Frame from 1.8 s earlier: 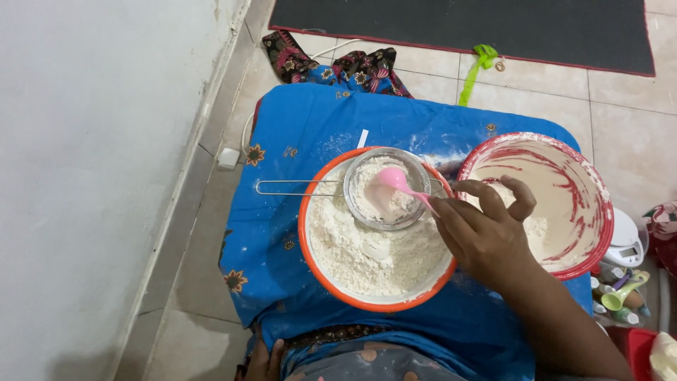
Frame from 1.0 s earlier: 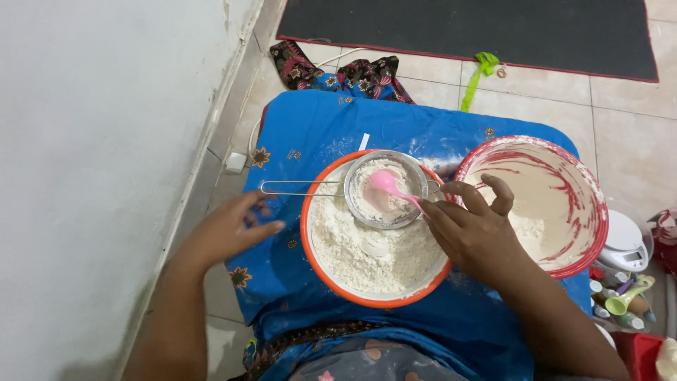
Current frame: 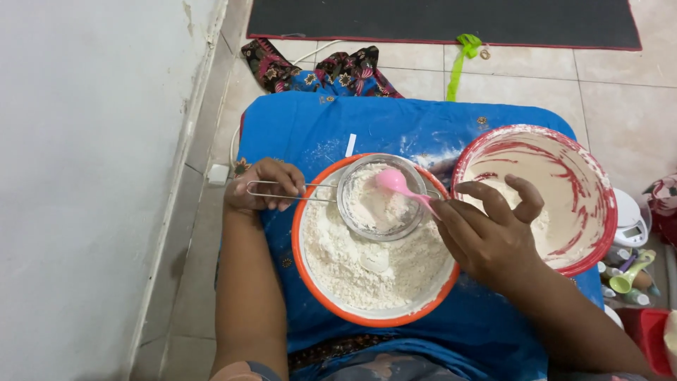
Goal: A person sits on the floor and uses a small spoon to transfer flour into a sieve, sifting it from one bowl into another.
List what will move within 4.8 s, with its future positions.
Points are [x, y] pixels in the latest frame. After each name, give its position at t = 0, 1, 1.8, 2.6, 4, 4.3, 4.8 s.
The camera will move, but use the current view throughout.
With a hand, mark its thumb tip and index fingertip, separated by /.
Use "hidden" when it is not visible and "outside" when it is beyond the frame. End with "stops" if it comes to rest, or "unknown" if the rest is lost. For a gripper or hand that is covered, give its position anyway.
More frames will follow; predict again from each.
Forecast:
small pink plastic spoon: [398, 183] [390, 187] [388, 216] [383, 207] [374, 209] [383, 182] [395, 212]
left hand: [235, 187]/[292, 190] [287, 218]/[296, 206] [292, 212]/[296, 202] [294, 212]/[296, 199] [293, 208]/[298, 196] stops
right hand: [438, 212]/[431, 198] [432, 213]/[423, 202] [415, 237]/[417, 229] [425, 223]/[420, 215] [421, 222]/[414, 212] [430, 210]/[419, 195] [436, 222]/[438, 219]

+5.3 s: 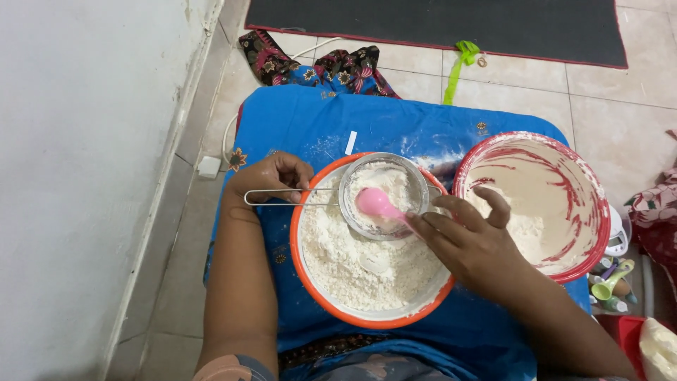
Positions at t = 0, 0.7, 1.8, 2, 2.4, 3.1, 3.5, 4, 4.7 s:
small pink plastic spoon: [380, 204] [386, 180] [404, 220] [400, 220] [408, 211] [401, 219] [396, 219] [400, 216] [405, 214]
right hand: [420, 231]/[410, 220] [422, 220]/[414, 197] [426, 256]/[432, 235] [412, 256]/[419, 235] [418, 250]/[428, 228] [410, 258]/[420, 242] [415, 247]/[420, 240] [422, 248]/[431, 241] [428, 230]/[430, 230]

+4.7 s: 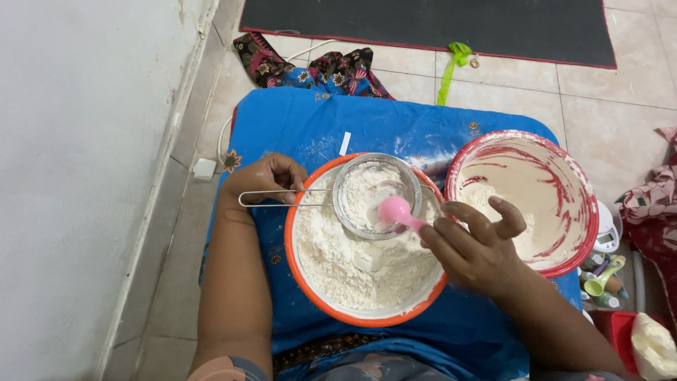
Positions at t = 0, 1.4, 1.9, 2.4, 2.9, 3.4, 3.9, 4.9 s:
small pink plastic spoon: [400, 213] [362, 204] [391, 225] [390, 220] [380, 208] [378, 207] [376, 204] [392, 223]
right hand: [423, 229]/[425, 229] [408, 234]/[398, 220] [425, 237]/[423, 233] [416, 248]/[418, 231] [412, 229]/[411, 218] [411, 226]/[409, 218] [412, 227]/[409, 219] [421, 247]/[425, 235]

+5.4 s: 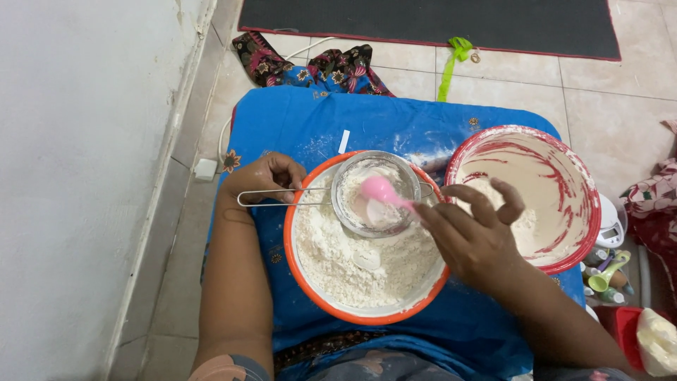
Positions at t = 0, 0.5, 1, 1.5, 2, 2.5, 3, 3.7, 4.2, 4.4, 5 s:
small pink plastic spoon: [384, 192] [378, 218] [379, 199] [365, 203] [388, 222] [368, 213] [375, 183] [399, 229] [386, 196] [379, 195] [389, 218]
right hand: [422, 217]/[416, 205] [417, 231]/[410, 221] [419, 217]/[412, 209] [411, 227]/[398, 214] [421, 239]/[417, 231] [408, 234]/[403, 225] [415, 218]/[407, 203] [425, 255]/[425, 239] [413, 234]/[413, 215] [410, 229]/[404, 212] [405, 249]/[410, 237]

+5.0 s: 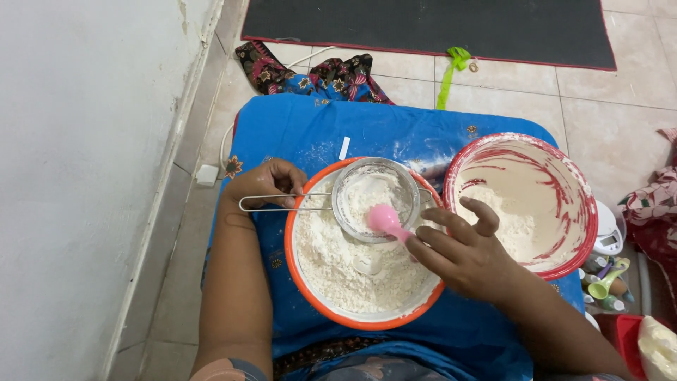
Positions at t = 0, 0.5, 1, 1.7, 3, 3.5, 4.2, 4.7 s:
small pink plastic spoon: [388, 221] [380, 186] [386, 221] [382, 189] [388, 192] [392, 233] [376, 196] [392, 219]
right hand: [404, 252]/[409, 240] [416, 221]/[408, 207] [418, 245]/[413, 234] [421, 218]/[413, 205] [420, 222]/[417, 210] [422, 258]/[422, 240] [409, 227]/[404, 216] [421, 248]/[421, 233]

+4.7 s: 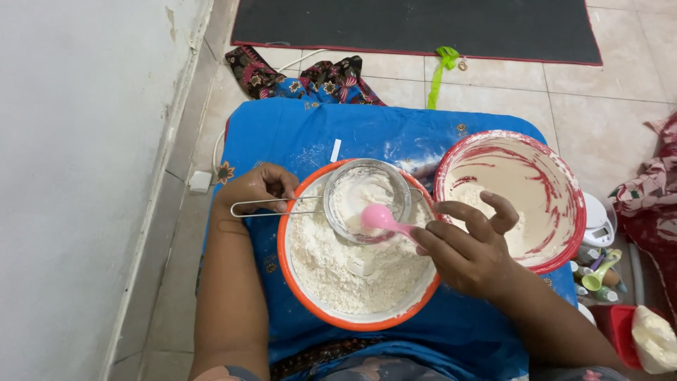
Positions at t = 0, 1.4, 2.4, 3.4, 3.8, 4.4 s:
small pink plastic spoon: [383, 219] [384, 217] [383, 216] [380, 216] [381, 216] [399, 227]
right hand: [413, 247]/[412, 232] [405, 240]/[407, 231] [406, 239]/[407, 229] [404, 238]/[406, 229] [403, 242]/[403, 228] [410, 263]/[415, 239]

